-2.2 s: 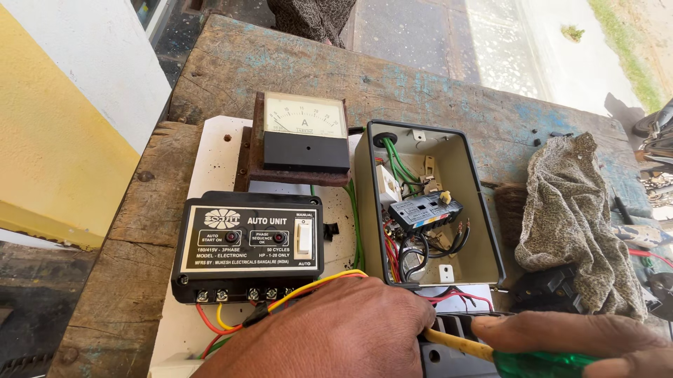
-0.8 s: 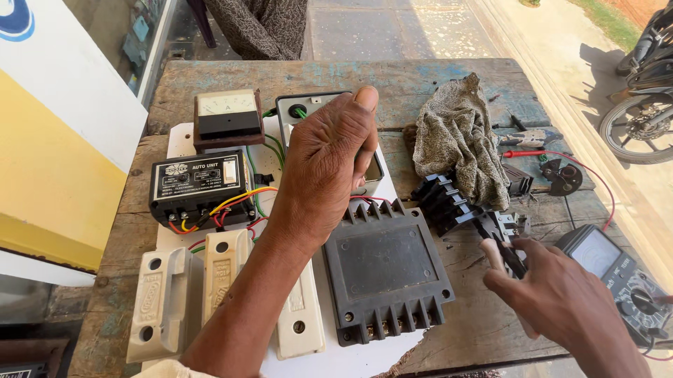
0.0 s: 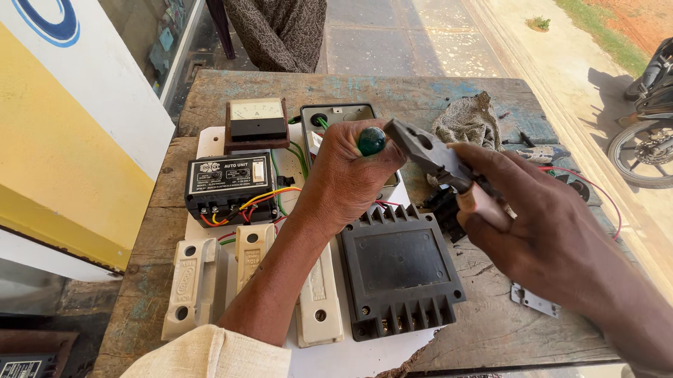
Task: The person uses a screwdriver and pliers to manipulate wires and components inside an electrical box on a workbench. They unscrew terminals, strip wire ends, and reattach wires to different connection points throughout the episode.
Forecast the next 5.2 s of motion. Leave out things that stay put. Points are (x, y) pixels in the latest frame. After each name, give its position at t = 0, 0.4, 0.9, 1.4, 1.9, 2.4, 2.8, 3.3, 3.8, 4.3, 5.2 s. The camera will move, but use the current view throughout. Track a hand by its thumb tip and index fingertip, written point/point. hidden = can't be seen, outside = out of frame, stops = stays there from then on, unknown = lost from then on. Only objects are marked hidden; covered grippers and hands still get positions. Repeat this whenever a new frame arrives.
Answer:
green-handled screwdriver: (369, 145) (373, 147) (373, 143) (375, 141) (360, 168) (368, 168) (355, 182) (351, 169) (347, 162) (335, 149) (337, 165)
pink-handled pliers: (457, 178) (437, 131) (438, 121) (479, 166) (494, 293) (484, 289) (471, 283) stops
left hand: (414, 147)/(399, 164) (413, 146)/(401, 168) (408, 147)/(403, 159) (418, 134)/(387, 171) (397, 114)/(367, 160) (398, 179)/(386, 192) (365, 204)/(370, 206) (363, 202)/(354, 208) (344, 208)/(348, 210) (350, 209)/(348, 207) (362, 212)/(348, 219)
right hand: (466, 223)/(457, 156) (437, 156)/(415, 91) (435, 151)/(407, 86) (467, 202)/(477, 145) (484, 309)/(491, 276) (336, 125)/(324, 164) (380, 102)/(365, 140) (344, 93)/(348, 141) (341, 125)/(358, 156) (314, 116)/(341, 158) (318, 118)/(341, 163)

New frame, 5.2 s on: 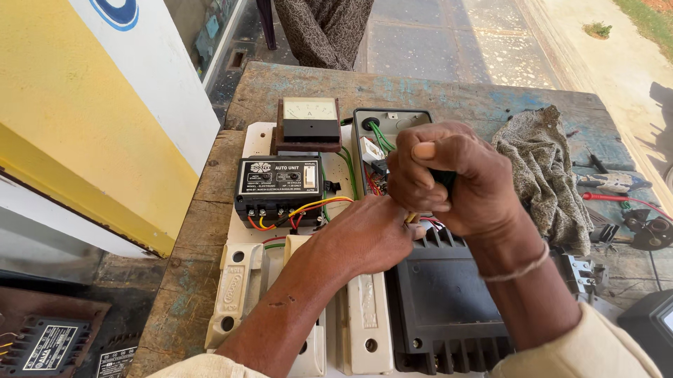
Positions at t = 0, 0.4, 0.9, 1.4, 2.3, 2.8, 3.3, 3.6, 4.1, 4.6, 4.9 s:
green-handled screwdriver: (429, 189) (447, 181) (437, 199) (442, 203) (433, 197) (426, 197) (424, 190) (435, 184) (433, 171) (439, 178) (448, 184)
left hand: (423, 232)/(404, 237) (417, 227)/(402, 238) (416, 236)/(405, 246) (408, 237)/(406, 233) (401, 241)/(393, 242) (407, 235)/(398, 238) (401, 234)/(396, 232) (402, 231)/(398, 232) (406, 231)/(399, 235) (405, 237)/(399, 225) (409, 238)/(401, 232)
right hand: (417, 137)/(431, 187) (440, 133)/(442, 182) (437, 119)/(427, 179) (473, 120)/(450, 164) (470, 139)/(437, 168) (445, 127)/(416, 173) (451, 129)/(424, 170) (440, 104)/(429, 161) (456, 115)/(436, 160) (465, 116)/(450, 162) (425, 143)/(424, 183)

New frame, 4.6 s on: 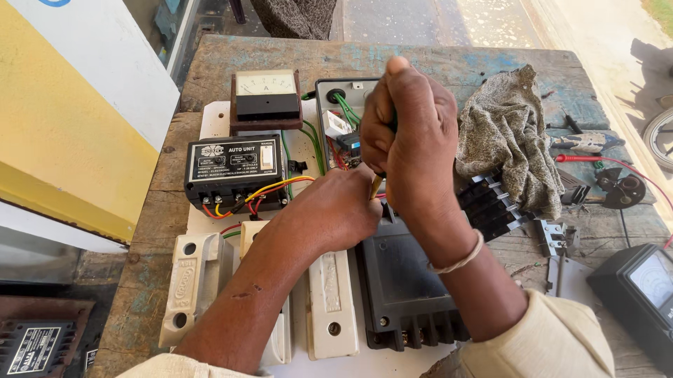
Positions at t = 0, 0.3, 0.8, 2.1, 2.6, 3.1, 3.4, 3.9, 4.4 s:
green-handled screwdriver: (387, 147) (382, 147) (391, 144) (385, 144) (385, 163) (474, 237) (463, 241) (480, 258) (497, 292)
white panel board with meter, fuses and electrical box: (310, 204) (310, 204) (310, 204) (310, 204) (310, 204) (310, 202) (316, 205) (312, 213) (324, 218)
left hand: (367, 213)/(362, 202) (370, 213)/(364, 208) (373, 208)/(367, 202) (375, 207)/(374, 196) (377, 208)/(366, 198) (468, 335)/(416, 207) (424, 334)/(426, 214) (431, 364)/(442, 253) (426, 321)/(449, 291)
right hand: (406, 80)/(397, 130) (352, 105)/(361, 149) (365, 96)/(371, 149) (372, 92)/(385, 150) (382, 61)/(380, 112) (443, 225)/(447, 186) (440, 233)/(442, 196) (445, 244)/(453, 214) (464, 273)/(465, 250)

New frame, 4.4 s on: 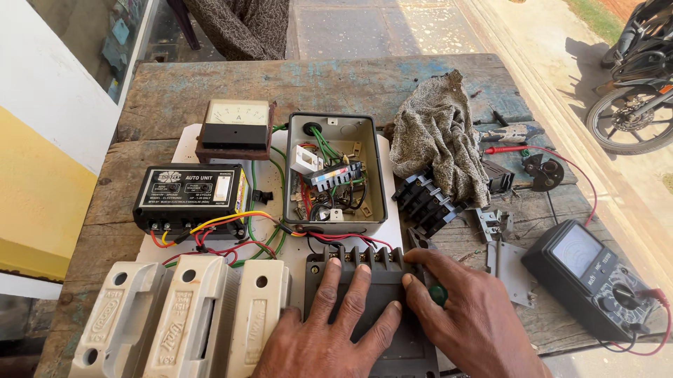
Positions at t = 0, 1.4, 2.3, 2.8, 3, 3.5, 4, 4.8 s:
green-handled screwdriver: (439, 297) (507, 148) (493, 134) (461, 208) (440, 229) (466, 210) (467, 198) (478, 193)
white panel board with meter, fuses and electrical box: (268, 244) (285, 230) stops
left hand: (373, 335)/(393, 302) (436, 209)/(442, 220) (437, 219)/(434, 212) (424, 233)/(433, 223) (421, 239)/(433, 227) (415, 255)/(417, 250) (426, 242)/(418, 246) (422, 245)/(417, 249)
right hand: (406, 282)/(409, 258) (487, 121)/(477, 165) (491, 112)/(459, 165) (458, 228)/(427, 185) (436, 243)/(425, 184) (459, 226)/(440, 170) (456, 213)/(441, 161) (460, 208)/(456, 151)

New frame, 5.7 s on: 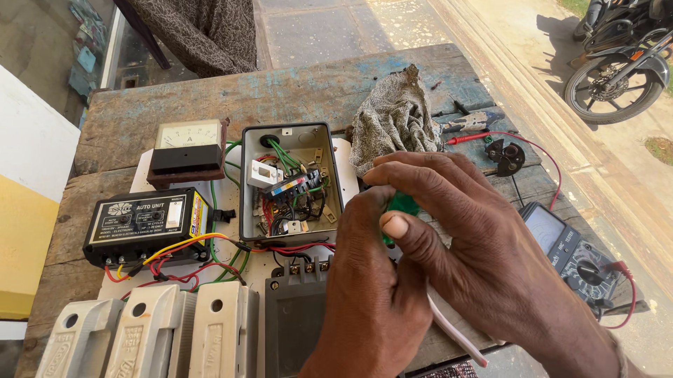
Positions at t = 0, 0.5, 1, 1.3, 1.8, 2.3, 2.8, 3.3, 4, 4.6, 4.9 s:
green-handled screwdriver: (395, 215) (405, 219) (397, 222) (380, 234) (376, 229) (379, 260) (376, 260) (362, 262) (392, 303) (376, 313) (339, 326)
white panel board with meter, fuses and electrical box: (240, 254) (240, 254) (240, 254) (240, 254) (240, 254) (240, 254) (240, 254) (240, 254) (238, 263) (236, 267) (214, 246)
left hand: (415, 231)/(394, 182) (479, 251)/(471, 228) (452, 230)/(451, 223) (448, 237)/(430, 230) (440, 227)/(421, 227) (405, 259)/(400, 247) (379, 261)/(368, 265) (362, 265)/(368, 261) (249, 363)/(181, 318) outside/(141, 363) (169, 347)/(103, 318)
right hand: (403, 237)/(393, 192) (403, 207)/(369, 181) (393, 210)/(370, 177) (386, 226)/(360, 195) (374, 230)/(359, 185) (373, 235)/(340, 215) (356, 210)/(383, 248) (323, 185)/(360, 233) (332, 315)/(358, 274) (314, 339)/(366, 275) (283, 339)/(342, 290)

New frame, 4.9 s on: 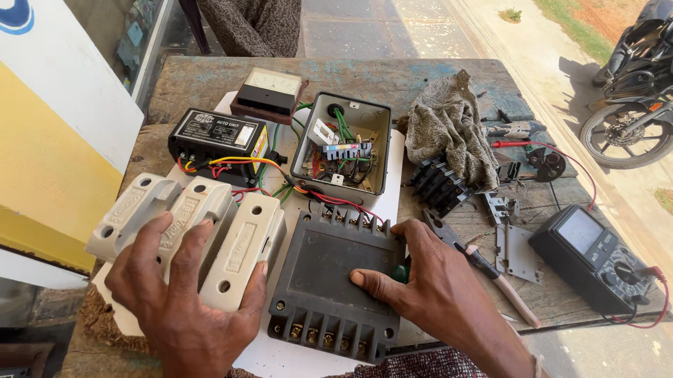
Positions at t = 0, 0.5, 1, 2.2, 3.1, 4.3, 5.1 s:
green-handled screwdriver: (401, 274) (394, 309) (407, 313) (414, 234) (374, 290) (374, 355) (422, 282)
white panel board with meter, fuses and electrical box: (279, 197) (274, 199) (287, 204) (284, 200) (257, 219) (262, 251) (257, 243)
left hand: (251, 271)/(207, 230) (227, 271)/(192, 232) (235, 276)/(195, 230) (229, 288)/(124, 222) (163, 274)/(91, 184) (162, 305)/(88, 200) (409, 345)/(399, 289)
right hand: (353, 277)/(399, 247) (346, 309)/(386, 261) (367, 309)/(395, 278) (379, 236)/(379, 223) (319, 296)/(327, 282) (337, 340)/(341, 317) (484, 270)/(496, 244)

